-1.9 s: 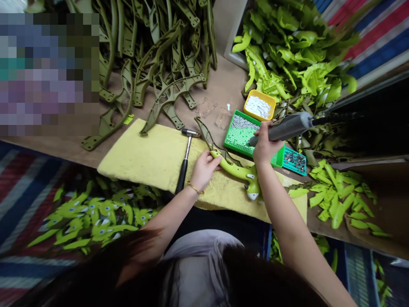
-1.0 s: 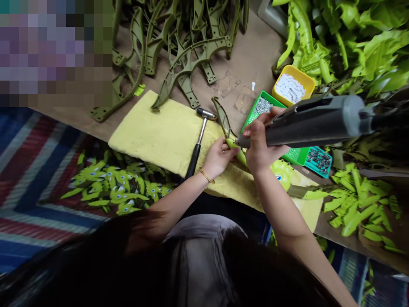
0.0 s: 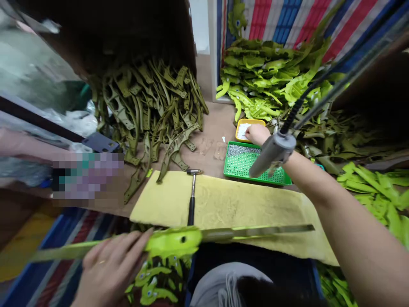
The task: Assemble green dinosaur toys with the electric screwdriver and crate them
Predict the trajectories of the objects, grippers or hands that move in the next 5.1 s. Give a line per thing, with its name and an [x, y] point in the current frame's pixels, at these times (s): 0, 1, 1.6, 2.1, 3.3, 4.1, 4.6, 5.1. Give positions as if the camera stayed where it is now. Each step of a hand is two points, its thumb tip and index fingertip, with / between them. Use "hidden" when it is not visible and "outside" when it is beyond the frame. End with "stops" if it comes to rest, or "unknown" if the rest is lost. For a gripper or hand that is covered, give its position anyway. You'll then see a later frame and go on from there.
assembled green dinosaur toy: [176, 241] [203, 184] [204, 190] [202, 189] [189, 196] [190, 198] [196, 198] [199, 196]
small white plastic tab: hidden hidden [212, 210] [208, 211] [197, 224] [205, 223] [204, 224] [204, 220]
left hand: [142, 251]/[156, 233] [198, 214]/[198, 224] [201, 217]/[204, 226] [199, 214]/[204, 226] [183, 212]/[195, 236] [180, 212]/[193, 242] [190, 217]/[200, 244] [194, 215]/[204, 235]

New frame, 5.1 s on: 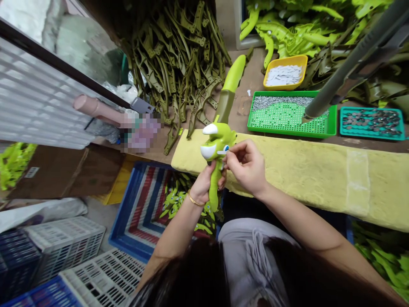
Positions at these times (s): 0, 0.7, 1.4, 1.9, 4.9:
assembled green dinosaur toy: [219, 138] [198, 148] [190, 181] [196, 189] hidden
small black-handled hammer: hidden [211, 141] [240, 143] [240, 170] [201, 158]
left hand: [215, 154]/[224, 172] [198, 168]/[203, 181] [187, 201]/[181, 207] [189, 206]/[179, 212] unknown
right hand: [227, 153]/[232, 154] [201, 164]/[207, 162] [244, 155]/[241, 142] [248, 183]/[240, 171] [217, 199]/[214, 186]

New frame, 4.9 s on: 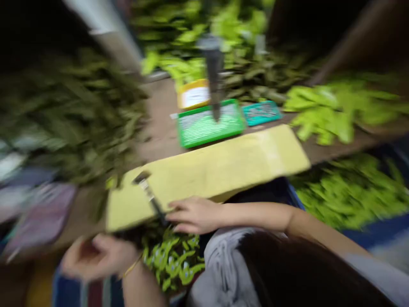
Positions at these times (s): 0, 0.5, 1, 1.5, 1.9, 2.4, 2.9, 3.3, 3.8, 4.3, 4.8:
hollow green dinosaur half shell: hidden hidden outside [252, 143] [246, 143] [240, 142] [244, 141] [240, 138] [237, 141] [248, 144] [232, 155]
right hand: [176, 230]/[170, 218] [372, 179]/[379, 184] [408, 180]/[406, 182] [268, 113]/[264, 112] [263, 113]/[261, 116] [245, 136]/[244, 138] [251, 116]/[250, 117] [249, 130]/[249, 129] [238, 137]/[236, 130] [273, 140]/[269, 126] [236, 170]/[237, 163]

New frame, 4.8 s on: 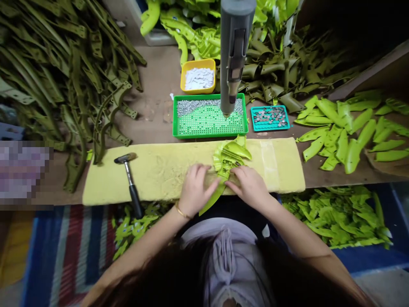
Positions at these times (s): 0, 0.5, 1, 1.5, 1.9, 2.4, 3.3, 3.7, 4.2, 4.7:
hollow green dinosaur half shell: [227, 164] [227, 157] [230, 154] [229, 152] [228, 151] [225, 154] [228, 152] [226, 154] [223, 156] [223, 155]
olive curved plastic blade frame: [107, 111] [107, 111] [107, 111] [107, 111] [107, 111] [134, 129] [180, 160] [178, 158] [183, 153] [184, 155]
left hand: [221, 176]/[214, 165] [228, 173]/[226, 167] [229, 166]/[228, 167] [229, 165]/[229, 165] [220, 159]/[223, 160] unknown
right hand: [227, 181]/[230, 173] [234, 170]/[231, 168] [232, 167]/[229, 164] [232, 167]/[228, 164] [231, 168]/[227, 164] [230, 167]/[226, 164] [232, 158]/[228, 153] [228, 157]/[227, 153] [232, 157]/[230, 151] [229, 157]/[227, 151]

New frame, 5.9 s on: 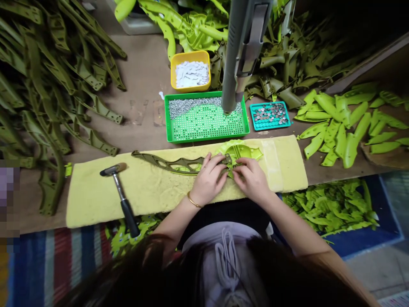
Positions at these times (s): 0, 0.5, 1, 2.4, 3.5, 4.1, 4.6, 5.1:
green dinosaur half shell with blue eye: hidden hidden hidden hidden hidden hidden [217, 204] [338, 149]
left hand: [226, 173]/[229, 168] [226, 176]/[232, 170] [234, 175]/[233, 174] [235, 168]/[231, 173] [173, 42]/[166, 43] unknown
right hand: [235, 172]/[233, 172] [233, 171]/[233, 172] [242, 175]/[237, 173] [239, 175]/[238, 175] [247, 176]/[243, 174] [248, 190]/[251, 179] [238, 218]/[234, 188] [311, 181]/[331, 161]

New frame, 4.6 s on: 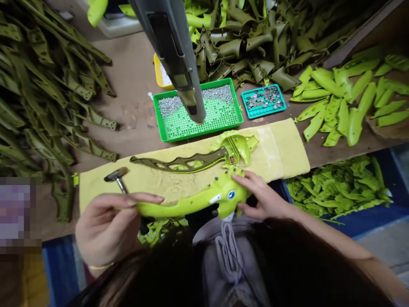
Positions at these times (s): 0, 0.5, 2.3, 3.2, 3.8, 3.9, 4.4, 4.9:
olive curved plastic blade frame: [182, 163] [175, 164] [180, 164] [171, 164] [160, 154] [153, 156] [130, 165] [146, 170]
green dinosaur half shell with blue eye: [214, 196] [336, 126] [260, 140] [216, 155] [216, 151] [214, 154] [215, 151] [218, 143]
left hand: [141, 204]/[134, 205] [229, 162]/[232, 157] [225, 178]/[227, 163] [180, 180]/[169, 177] [190, 157]/[191, 158] [190, 157]/[188, 157] [198, 168]/[202, 158] [200, 159]/[198, 148]
right hand: [238, 208]/[231, 178] [310, 163]/[330, 140] [275, 163]/[288, 133] [243, 159]/[232, 138] [242, 159]/[237, 132] [247, 144]/[244, 134] [252, 139]/[249, 146] [239, 145]/[234, 131]

